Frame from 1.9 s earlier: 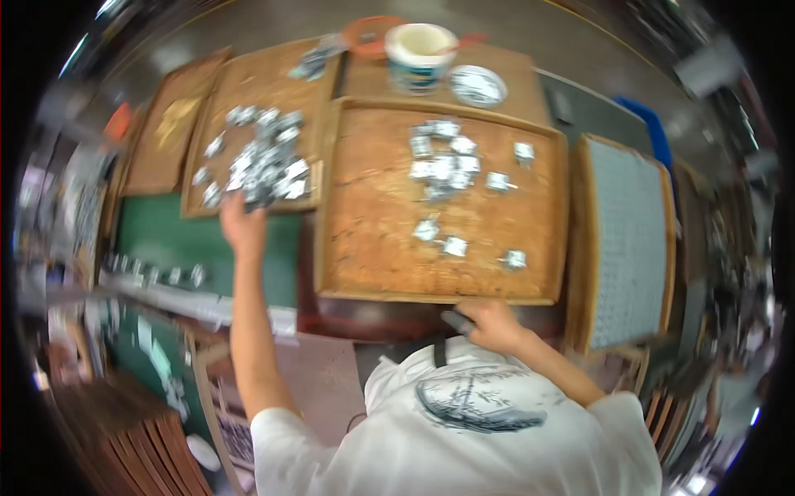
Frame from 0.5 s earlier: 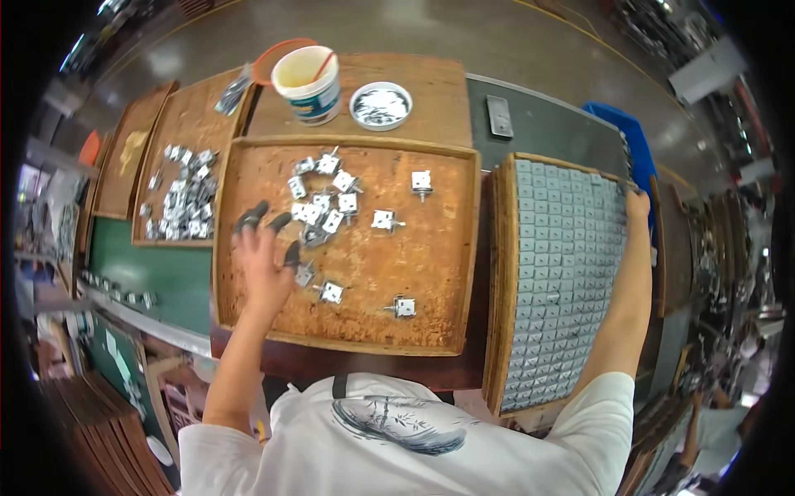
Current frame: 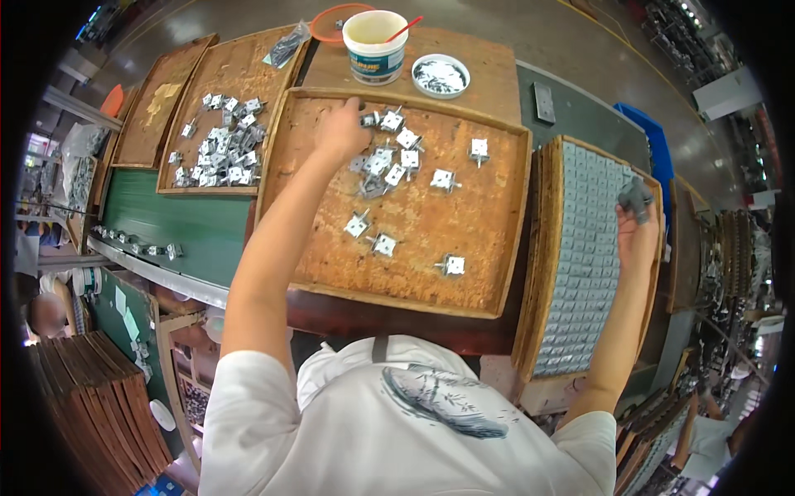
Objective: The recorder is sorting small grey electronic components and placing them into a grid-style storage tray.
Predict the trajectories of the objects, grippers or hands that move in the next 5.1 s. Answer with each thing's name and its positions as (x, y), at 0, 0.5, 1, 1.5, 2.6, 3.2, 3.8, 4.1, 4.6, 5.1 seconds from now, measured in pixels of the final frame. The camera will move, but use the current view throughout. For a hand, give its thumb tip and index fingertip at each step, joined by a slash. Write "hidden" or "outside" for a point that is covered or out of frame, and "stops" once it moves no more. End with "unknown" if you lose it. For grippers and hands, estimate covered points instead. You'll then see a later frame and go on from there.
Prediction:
silver metal switch body: (369, 120) (349, 146) (349, 290) (377, 300) (350, 252) (306, 234) stops
grey square cover: (635, 197) (509, 245) (405, 289) (402, 299) (437, 290) (487, 289) (505, 306) (502, 306) (509, 299) (502, 294)
left hand: (360, 130)/(356, 108) (361, 154)/(355, 138) (354, 301)/(356, 274) (372, 309)/(382, 285) (347, 260)/(350, 240) (368, 277)/(374, 261) (425, 285)/(437, 282) (432, 291)/(435, 285) (442, 99)/(448, 89) (428, 73)/(436, 64)
right hand: (638, 196)/(636, 183) (507, 239)/(506, 220) (400, 303)/(410, 277) (409, 312)/(415, 300) (435, 303)/(444, 279) (477, 300)/(486, 277) (498, 315)/(505, 296) (495, 313)/(502, 294) (499, 307)/(507, 287) (491, 303)/(500, 284)

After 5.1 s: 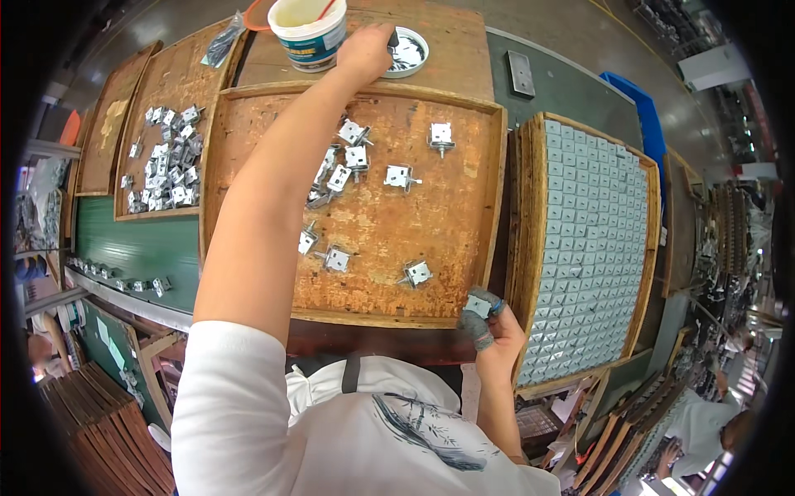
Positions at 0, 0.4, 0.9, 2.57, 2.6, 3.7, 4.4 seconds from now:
silver metal switch body: (253, 255) (253, 255) (253, 255) (350, 330) (351, 328) (320, 335) (351, 316)
grey square cover: (477, 305) (459, 322) (415, 309) (355, 347) (356, 344) (321, 351) (351, 322)
left hand: (379, 49)/(388, 38) (373, 66)/(379, 49) (239, 261)/(224, 248) (348, 347)/(349, 316) (349, 350)/(348, 316) (344, 355)/(330, 308) (354, 323)/(363, 289)
right hand: (465, 316)/(475, 293) (446, 328)/(457, 305) (413, 315)/(419, 290) (379, 341)/(376, 335) (378, 340)/(375, 333) (348, 362)/(358, 337) (388, 320)/(400, 309)

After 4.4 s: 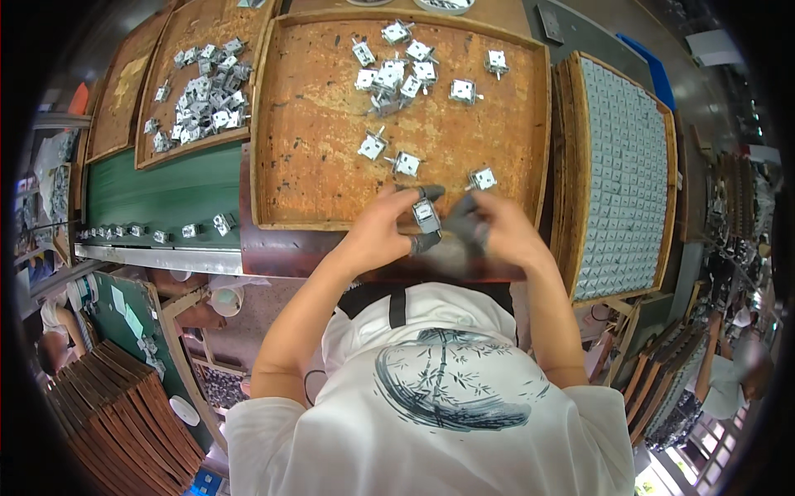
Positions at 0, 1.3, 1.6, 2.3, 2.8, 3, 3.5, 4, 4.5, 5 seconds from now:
silver metal switch body: (425, 216) (527, 217) stops
grey square cover: (427, 219) (528, 220) stops
silver metal switch body: hidden hidden hidden hidden hidden (238, 210) (362, 192) (436, 212) (454, 209) (445, 200)
grey square cover: hidden hidden hidden hidden (635, 149) (577, 168) (496, 180) (470, 218) (476, 215) (461, 204)
left hand: (422, 230)/(434, 191) (511, 225)/(512, 199) (479, 250)/(489, 199) (397, 257)/(414, 241) (224, 222)/(212, 210) (236, 225)/(226, 213) (365, 218)/(355, 186) (440, 246)/(444, 206) (456, 240)/(465, 207) (455, 241)/(459, 187)
right hand: (459, 222)/(467, 215) (611, 226)/(607, 216) (668, 153)/(666, 148) (664, 121)/(669, 127) (636, 153)/(633, 139) (575, 166)/(574, 150) (482, 194)/(477, 169) (479, 244)/(494, 218) (493, 240)/(499, 223) (478, 225)/(486, 210)

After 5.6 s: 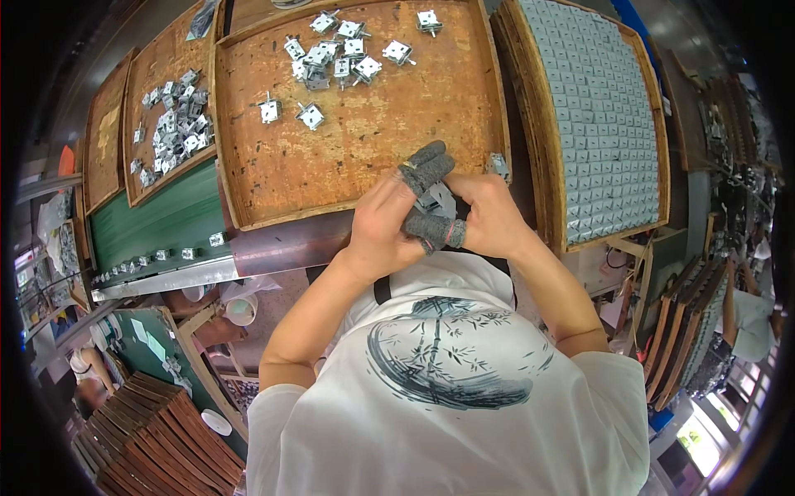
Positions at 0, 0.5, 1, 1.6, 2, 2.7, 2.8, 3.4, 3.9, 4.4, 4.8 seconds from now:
silver metal switch body: (432, 200) (443, 212) (450, 210) (478, 172) (489, 167) stops
grey square cover: (441, 202) (450, 215) (454, 213) (478, 172) (489, 167) stops
silver metal switch body: hidden hidden hidden hidden hidden hidden (219, 239) (291, 189) (395, 183) (422, 170) (446, 196)
grey square cover: hidden hidden hidden hidden hidden (628, 51) (600, 69) (436, 147) (441, 181) (438, 169) (454, 199)
left hand: (441, 225)/(436, 162) (454, 239)/(454, 175) (460, 249)/(457, 190) (458, 182)/(471, 163) (479, 194)/(477, 152) (232, 227)/(222, 220) (221, 240)/(213, 234) (297, 199)/(287, 174) (393, 205)/(394, 162) (411, 207)/(421, 149) (441, 228)/(447, 162)
right hand: (425, 226)/(435, 199) (433, 236)/(448, 211) (440, 235)/(451, 221) (635, 121)/(627, 123) (634, 56)/(636, 60) (627, 49)/(623, 38) (599, 63)/(594, 51) (435, 152)/(426, 130) (442, 196)/(440, 165) (449, 182)/(450, 165) (436, 222)/(445, 199)

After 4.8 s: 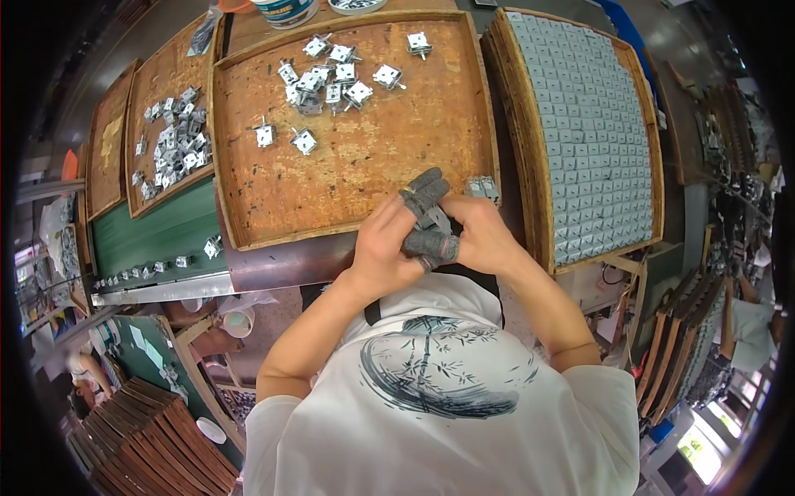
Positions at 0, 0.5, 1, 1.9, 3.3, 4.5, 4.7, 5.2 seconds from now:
silver metal switch body: (431, 219) (446, 188) (460, 191) stops
grey square cover: (439, 222) (447, 190) (460, 191) stops
silver metal switch body: hidden hidden hidden (211, 240) (374, 212) (433, 208) (445, 223) (439, 181)
grey square cover: hidden hidden hidden (527, 111) (396, 209) (443, 212) (453, 229) (441, 185)
left hand: (426, 250)/(431, 187) (439, 201)/(449, 170) (447, 216)/(449, 167) (222, 242)/(209, 234) (383, 228)/(383, 190) (444, 239)/(442, 180) (462, 258)/(449, 193) (436, 206)/(441, 165)
right hand: (421, 245)/(431, 221) (587, 139)/(580, 145) (626, 71)/(632, 73) (523, 104)/(520, 88) (421, 213)/(425, 195) (426, 240)/(447, 218) (449, 249)/(458, 227) (498, 185)/(499, 175)

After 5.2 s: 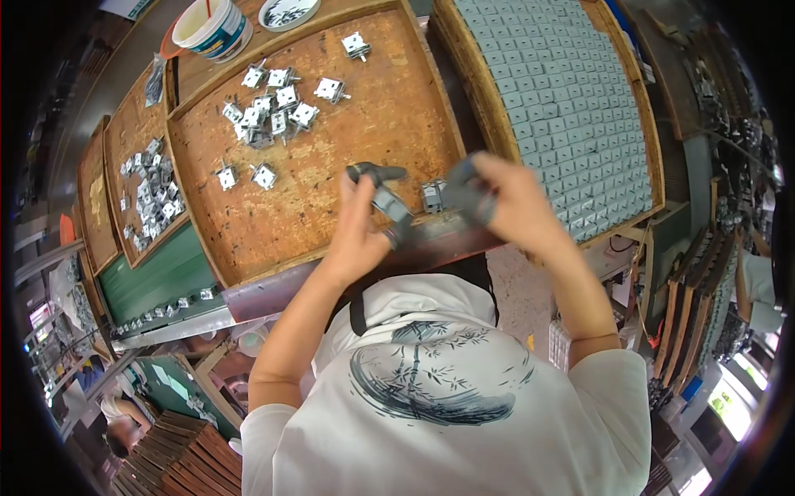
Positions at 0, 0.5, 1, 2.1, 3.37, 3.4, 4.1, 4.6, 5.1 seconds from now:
silver metal switch body: (389, 205) (407, 207) (420, 200) stops
grey square cover: (393, 208) (407, 207) (420, 200) stops
silver metal switch body: hidden hidden (199, 286) (258, 278) (395, 210) (397, 207) (403, 205) stops
grey square cover: hidden hidden (643, 46) (305, 250) (397, 212) (398, 209) (403, 205) stops
grey square cover: hidden hidden hidden hidden hidden hidden hidden (608, 49) (436, 151)
left hand: (402, 221)/(398, 179) (395, 226)/(404, 196) (343, 238)/(332, 210) (285, 280)/(269, 248) (393, 225)/(395, 189) (394, 224)/(396, 192) (355, 252)/(352, 234) (354, 240)/(355, 228) (214, 284)/(207, 283)
right hand: (460, 193)/(462, 180) (619, 46)/(621, 51) (623, 38)/(633, 40) (325, 254)/(318, 230) (554, 116)/(546, 111) (574, 104)/(566, 100) (617, 49)/(622, 44) (609, 45)/(601, 34) (426, 150)/(421, 129)

